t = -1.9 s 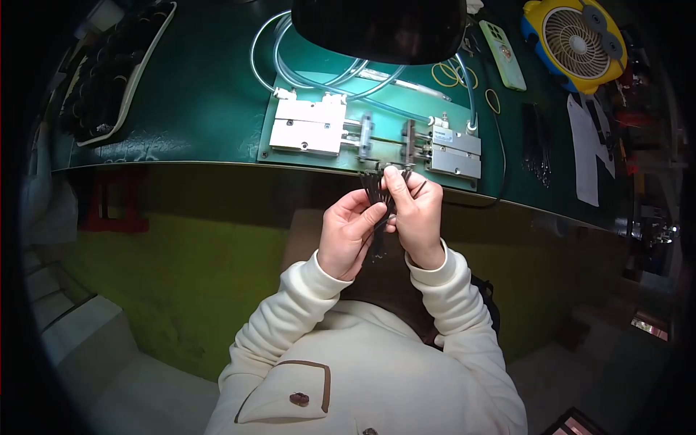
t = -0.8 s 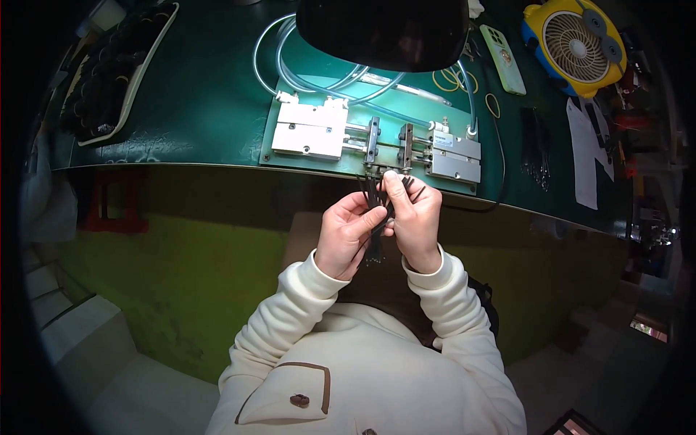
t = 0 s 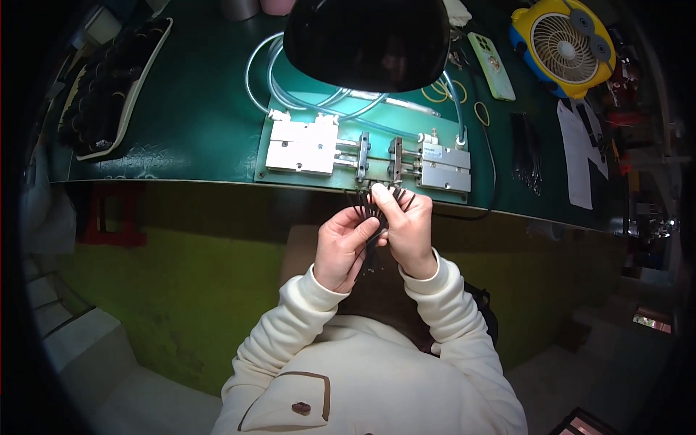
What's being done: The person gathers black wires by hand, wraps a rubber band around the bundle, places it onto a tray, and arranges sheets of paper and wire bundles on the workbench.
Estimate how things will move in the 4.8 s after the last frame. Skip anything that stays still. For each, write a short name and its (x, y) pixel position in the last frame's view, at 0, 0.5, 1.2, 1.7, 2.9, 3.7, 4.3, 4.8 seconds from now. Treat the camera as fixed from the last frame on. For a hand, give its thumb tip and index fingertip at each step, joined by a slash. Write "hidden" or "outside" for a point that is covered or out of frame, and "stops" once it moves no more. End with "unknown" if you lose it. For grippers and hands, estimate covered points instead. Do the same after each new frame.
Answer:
bunch of black wires: (375, 221) (372, 225) (369, 221) (353, 240) (371, 265) stops
left hand: (372, 219)/(374, 210) (370, 224)/(371, 218) (368, 221)/(363, 213) (349, 222)/(355, 220) (372, 256)/(373, 245) (373, 245)/(376, 243) (365, 248)/(365, 246) (367, 245)/(368, 243)
right hand: (378, 185)/(369, 202) (373, 195)/(361, 203) (376, 190)/(364, 204) (360, 203)/(354, 226) (374, 224)/(367, 238) (382, 228)/(373, 242) (377, 226)/(371, 245) (382, 225)/(377, 244)

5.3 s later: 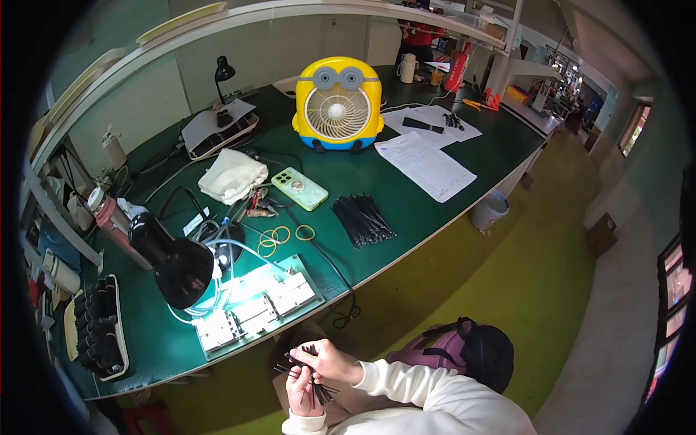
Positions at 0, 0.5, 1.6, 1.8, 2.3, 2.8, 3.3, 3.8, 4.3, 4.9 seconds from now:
bunch of black wires: (312, 380) (304, 359) (315, 377) (316, 378) (316, 381) (313, 376) (302, 362) (296, 357) (369, 223) hidden
small bunch of black wires: hidden hidden hidden hidden hidden hidden hidden hidden (294, 386) (310, 369)
left hand: (304, 367)/(303, 364) (298, 356)/(298, 356) (306, 366)/(305, 365) (306, 366)/(305, 365) (305, 368)/(306, 366) (301, 364)/(302, 362) (299, 356)/(296, 356) (292, 353)/(289, 352) (288, 379)/(292, 372) (306, 375)/(317, 369)
right hand: (293, 353)/(295, 362) (286, 337)/(285, 345) (294, 354)/(293, 361) stops

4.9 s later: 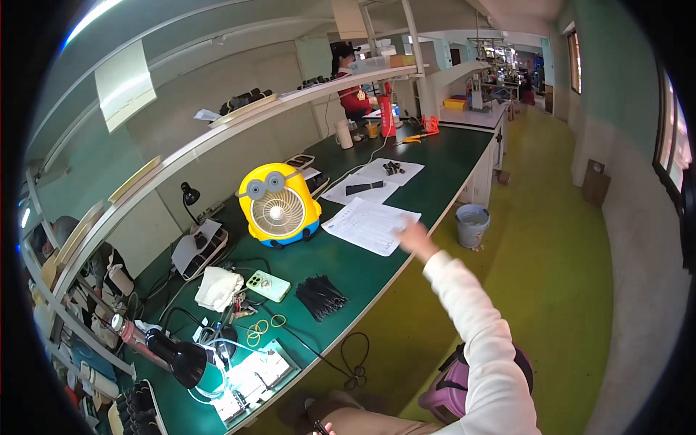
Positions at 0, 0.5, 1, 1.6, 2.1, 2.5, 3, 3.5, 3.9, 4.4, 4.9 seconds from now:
small bunch of black wires: (320, 427) (330, 433) outside outside outside outside outside outside outside (299, 428) (289, 417)
left hand: (317, 432)/(327, 427) outside/(335, 427) outside/(343, 431) outside/(335, 433) outside outside/(362, 434) outside/(355, 429) outside outside (303, 429)/(302, 424) (293, 419)/(289, 415)
right hand: (392, 238)/(398, 226) (481, 329)/(486, 332) (545, 330)/(549, 329) (542, 398)/(537, 405) (583, 358)/(584, 360) (560, 328)/(561, 324) (520, 278)/(523, 271) outside outside (286, 420)/(288, 422) (275, 408)/(278, 413)

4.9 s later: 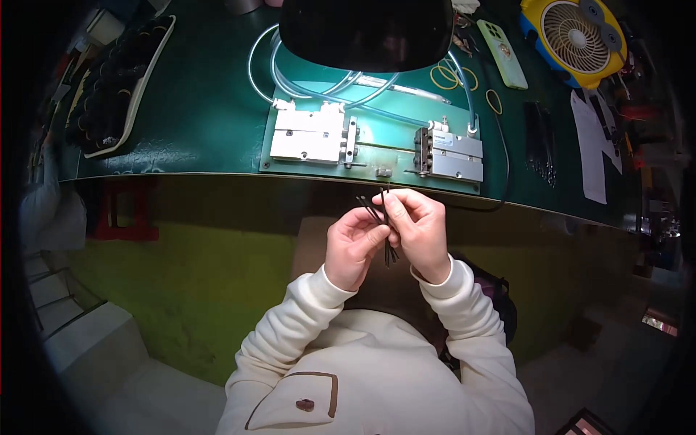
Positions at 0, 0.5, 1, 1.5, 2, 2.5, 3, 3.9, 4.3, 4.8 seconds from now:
small bunch of black wires: (386, 225) (382, 219) (385, 216) (381, 222) (386, 212) (381, 215) (383, 210) (386, 211) stops
right hand: (386, 198)/(376, 204) (385, 181)/(372, 190) (385, 179)/(374, 189) (386, 184)/(373, 192) (388, 178)/(376, 190) (386, 182)/(373, 190) (389, 176)/(375, 190) stops

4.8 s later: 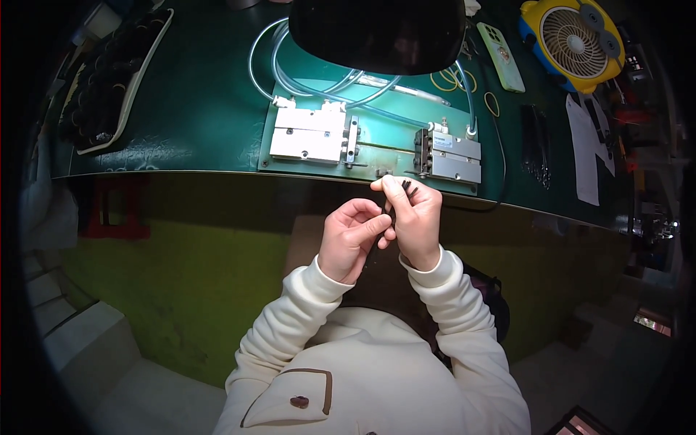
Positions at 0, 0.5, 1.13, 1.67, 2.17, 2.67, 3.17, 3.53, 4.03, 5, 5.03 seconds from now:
small bunch of black wires: (389, 213) (385, 214) (424, 281) (526, 132) hidden hidden hidden hidden hidden hidden hidden
left hand: (382, 219)/(380, 212) (379, 218)/(380, 210) (328, 256)/(318, 239) (330, 256)/(313, 231) (335, 255)/(323, 231) (339, 255)/(331, 231) unknown
right hand: (390, 177)/(376, 190) (385, 182)/(374, 195) (433, 266)/(426, 272) (535, 115)/(537, 121) (560, 147)/(556, 146) (571, 160)/(567, 157) (572, 162)/(567, 159) (571, 162)/(566, 159) (574, 157)/(569, 148) (569, 166)/(566, 158) (569, 167)/(566, 158)

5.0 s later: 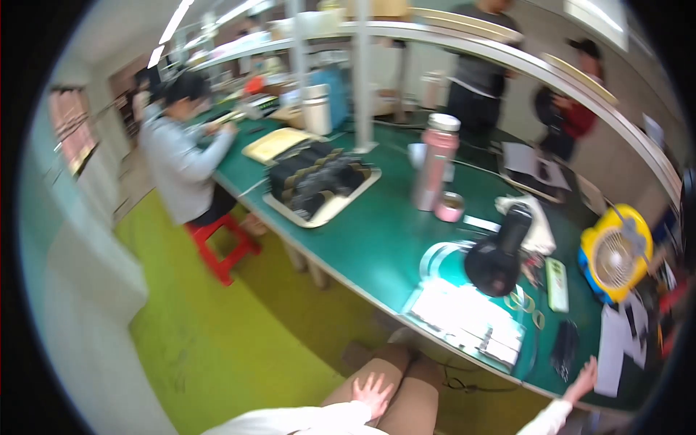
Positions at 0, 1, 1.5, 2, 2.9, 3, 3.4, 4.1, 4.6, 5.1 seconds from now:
left hand: (384, 404)/(391, 387) (384, 406)/(392, 393) (403, 417)/(403, 416) (404, 418)/(405, 416) (402, 422)/(403, 415) (401, 422)/(402, 415) (394, 418)/(398, 412) (381, 408)/(385, 405) (383, 408)/(388, 404) (372, 400)/(378, 380)

